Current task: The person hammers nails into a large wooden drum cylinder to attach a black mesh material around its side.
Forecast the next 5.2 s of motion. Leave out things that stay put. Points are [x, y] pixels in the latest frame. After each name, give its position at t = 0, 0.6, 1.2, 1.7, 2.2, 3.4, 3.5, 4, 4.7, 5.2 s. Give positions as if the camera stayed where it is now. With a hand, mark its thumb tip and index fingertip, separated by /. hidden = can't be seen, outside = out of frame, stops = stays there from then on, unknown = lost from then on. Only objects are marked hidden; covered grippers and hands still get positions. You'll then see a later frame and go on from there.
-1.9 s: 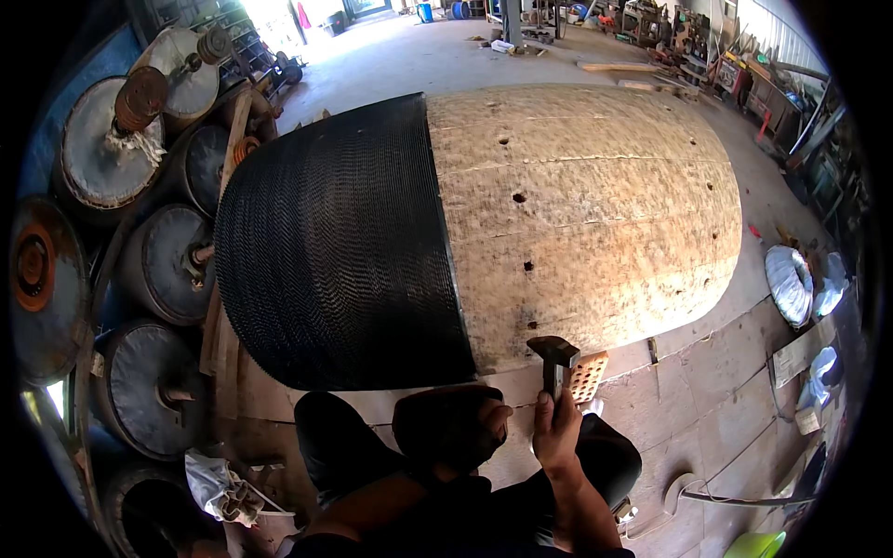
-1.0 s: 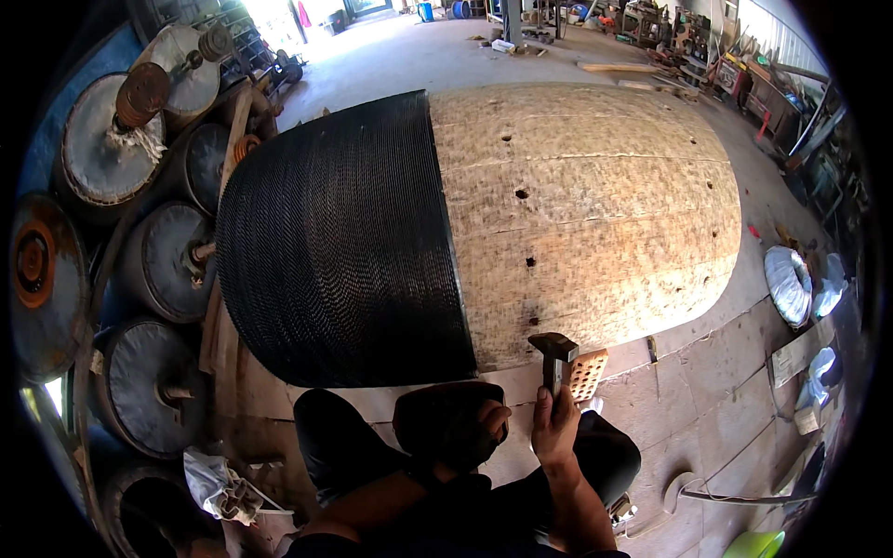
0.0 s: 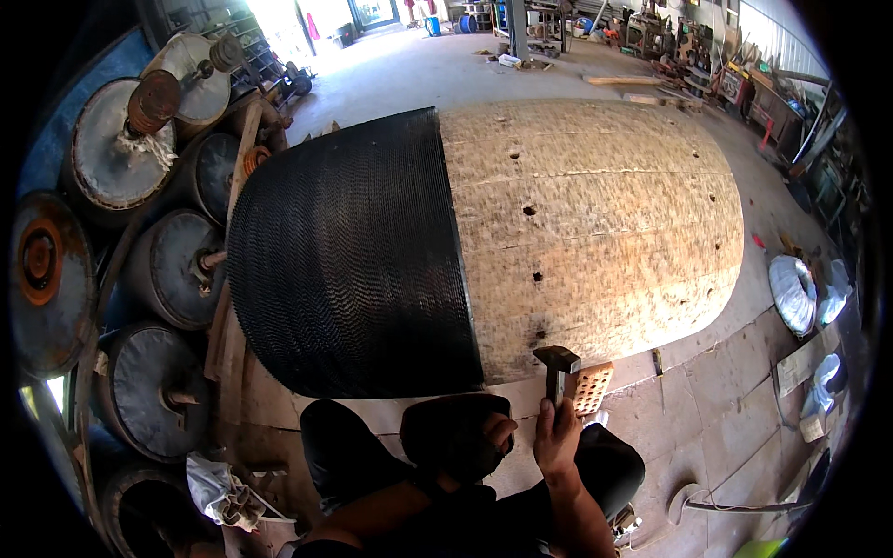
metal hammer: [557, 371] [558, 371] [571, 353] [550, 361] [544, 385] [522, 383] [521, 380] [528, 382] [527, 376] [542, 385]
large wooden drum half covered in black mesh: [480, 244] [480, 244] [480, 244] [473, 242] [481, 266] [488, 276] stops
left hand: [505, 441]/[513, 425] [506, 442]/[513, 426] [476, 433]/[474, 413] [399, 296]/[402, 274] [393, 294]/[401, 276] [479, 364]/[488, 337] [483, 365]/[488, 333] [491, 362]/[488, 323] [479, 434]/[482, 408] [478, 458]/[477, 447]
right hand: [545, 403]/[551, 412] [547, 403]/[551, 410] [556, 387]/[569, 378] [539, 399]/[546, 408] [521, 413]/[532, 416] [513, 419]/[521, 412] stops

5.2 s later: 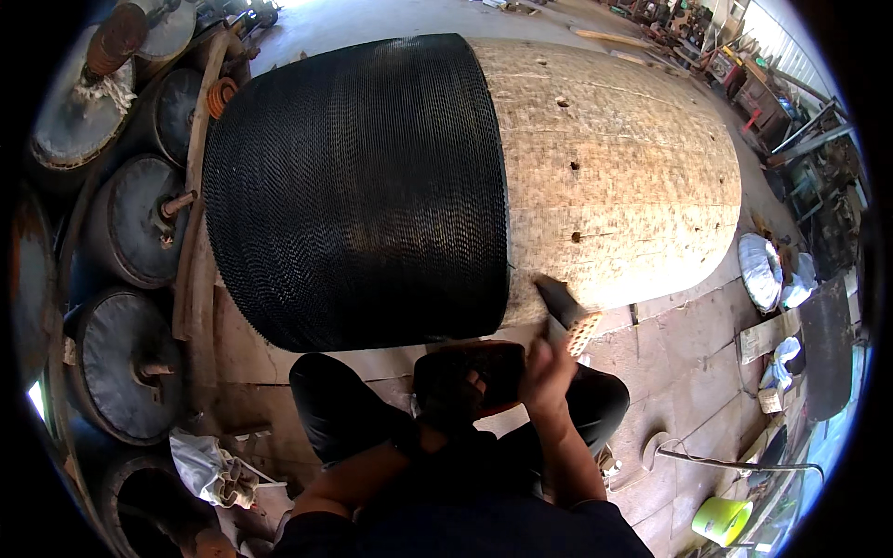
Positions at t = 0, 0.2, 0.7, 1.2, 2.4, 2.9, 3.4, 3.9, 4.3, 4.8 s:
metal hammer: [560, 308] [573, 324] [542, 297] [576, 324] [550, 299] [539, 304] [541, 344] [542, 350] [547, 343] [542, 327]
large wooden drum half covered in black mesh: [488, 190] [488, 190] [488, 190] [488, 190] [493, 188] [490, 190] [491, 201] [496, 213] [497, 225] [497, 225]
left hand: [480, 396]/[477, 385] [478, 390]/[474, 378] [476, 395]/[476, 384] [472, 392]/[472, 380] [426, 264]/[436, 249] [425, 256]/[439, 239] [420, 249]/[432, 229] [416, 236]/[428, 216] [491, 319]/[503, 297] [511, 313]/[516, 276]
right hand: [535, 342]/[539, 338] [547, 352]/[544, 356] [536, 333]/[541, 334] [548, 352]/[542, 358] [540, 340]/[544, 340] [532, 348]/[543, 343] [538, 376]/[552, 361] [536, 385]/[542, 375] [539, 381]/[540, 373] [536, 368]/[541, 358]

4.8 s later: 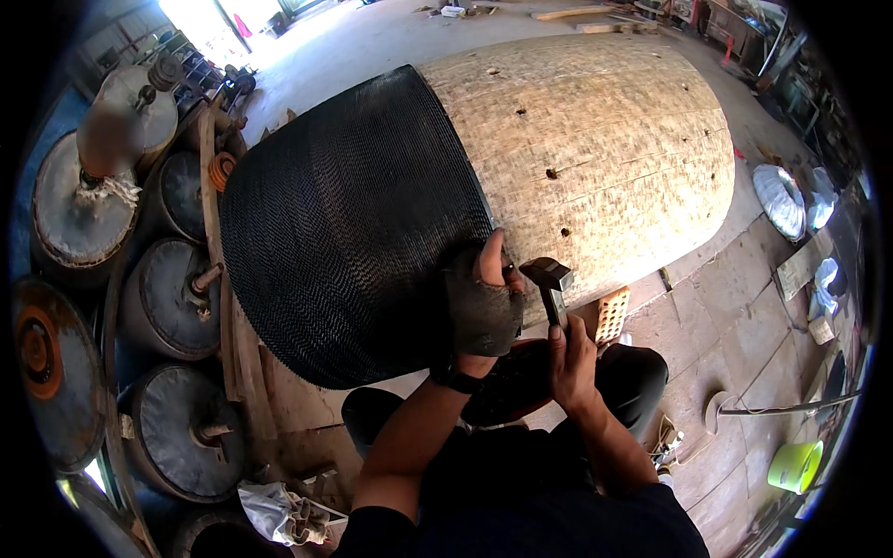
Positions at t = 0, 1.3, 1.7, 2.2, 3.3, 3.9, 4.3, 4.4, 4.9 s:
metal hammer: [550, 285] [602, 288] [621, 301] [558, 270] [575, 281] [558, 279] [574, 286] [604, 304] [550, 297]
left hand: [510, 274]/[499, 232] [525, 394]/[522, 384] [522, 387]/[519, 378] [522, 385]/[518, 376] [437, 250]/[436, 235] [434, 254]/[438, 232] [436, 253]/[439, 230] [433, 248]/[436, 225] [430, 242]/[431, 218]
right hand: [555, 329]/[559, 318] [570, 323]/[567, 327] [574, 331]/[569, 333] [562, 310]/[557, 329] [571, 327]/[567, 329] [562, 325]/[563, 327] [562, 327]/[565, 321] [564, 323]/[565, 315] [555, 337]/[564, 343]

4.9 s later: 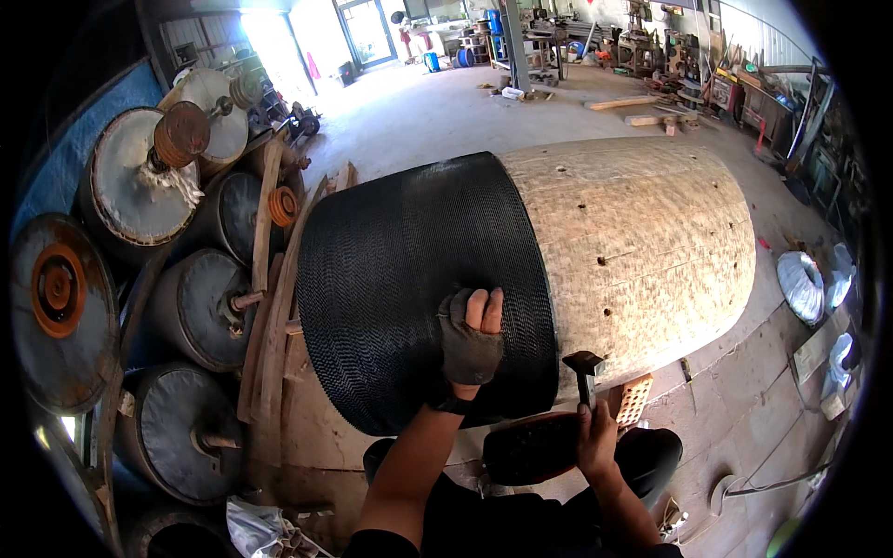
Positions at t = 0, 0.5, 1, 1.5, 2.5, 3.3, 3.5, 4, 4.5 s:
metal hammer: [583, 372] [591, 393] [587, 389] [593, 380] [610, 394] [588, 384] [600, 384] [595, 388] [651, 419]
large wooden drum half covered in black mesh: [534, 279] [542, 299] stops
left hand: [492, 311]/[499, 291] [509, 335]/[520, 313] [550, 375]/[562, 349] [568, 372]/[568, 336] [553, 469]/[554, 455] [549, 467]/[546, 464] [547, 468]/[548, 463] [550, 473]/[555, 462] [549, 430]/[547, 418]
right hand: [583, 408]/[589, 414] [588, 429]/[590, 434] [583, 425]/[587, 423] [592, 419]/[596, 416] [593, 420]/[597, 423] [590, 420]/[593, 419] [587, 418]/[589, 417] [592, 422]/[594, 429] [605, 434]/[600, 432]

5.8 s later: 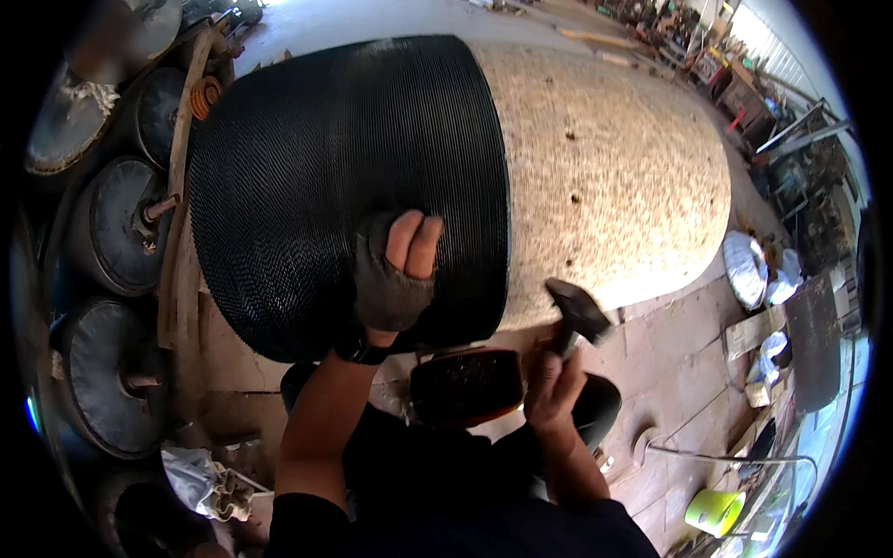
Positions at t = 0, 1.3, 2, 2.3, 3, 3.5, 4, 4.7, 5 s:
metal hammer: [575, 318] [527, 326] [535, 322] [532, 320] [556, 333] [534, 323] [566, 342] [556, 337] [540, 327]
large wooden drum half covered in black mesh: [483, 194] [482, 214] stops
left hand: [424, 232]/[437, 219] [497, 317]/[502, 279] [505, 314]/[509, 276] [508, 313]/[512, 276] [500, 342]/[498, 304] [475, 413]/[474, 398] [477, 409]/[476, 399] [464, 331]/[463, 317] [451, 294]/[456, 281]
right hand: [545, 353]/[542, 353] [525, 365]/[532, 357] [532, 360]/[539, 359] [534, 359]/[540, 360] [542, 369]/[544, 360] [535, 360]/[534, 361] [547, 373]/[539, 376] [545, 369]/[538, 371] [532, 366]/[531, 368]

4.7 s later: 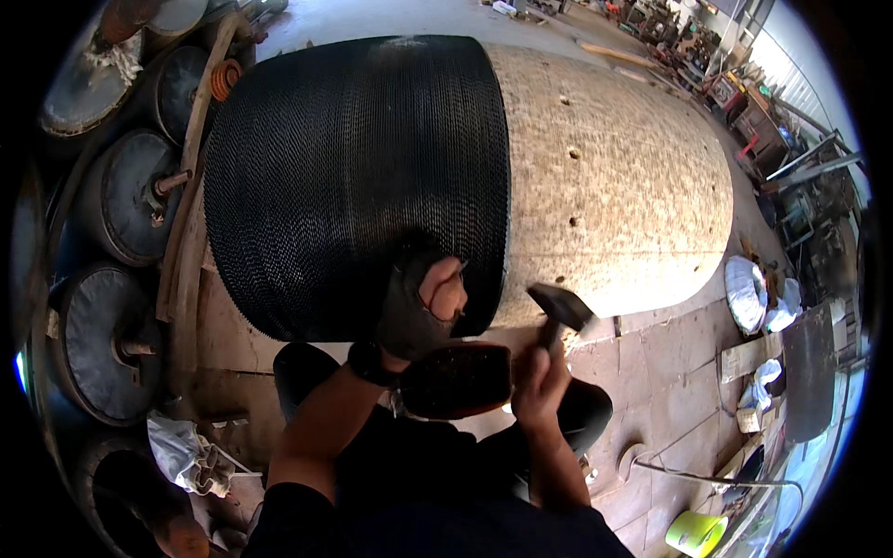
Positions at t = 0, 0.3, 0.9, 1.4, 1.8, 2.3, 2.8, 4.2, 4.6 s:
metal hammer: [558, 314] [541, 305] [591, 354] [546, 311] [562, 324] [531, 312] [528, 332] [537, 336] [554, 360]
large wooden drum half covered in black mesh: [490, 186] [490, 186] [490, 186] [492, 189] [492, 186] [491, 209] [490, 226] stops
left hand: [461, 289]/[463, 271] [452, 248]/[459, 231] [451, 238]/[475, 219] [446, 235]/[468, 216] [447, 226]/[469, 207] [434, 220]/[456, 196] [491, 322]/[510, 300] [482, 403]/[483, 386] [475, 411]/[474, 401]
right hand: [544, 346]/[536, 350] [530, 345]/[529, 348] [540, 348]/[541, 346] [532, 344]/[531, 346] [536, 351]/[536, 342] [523, 343]/[532, 342] [519, 369]/[527, 369] [526, 371]/[527, 369] [537, 384]/[533, 376]

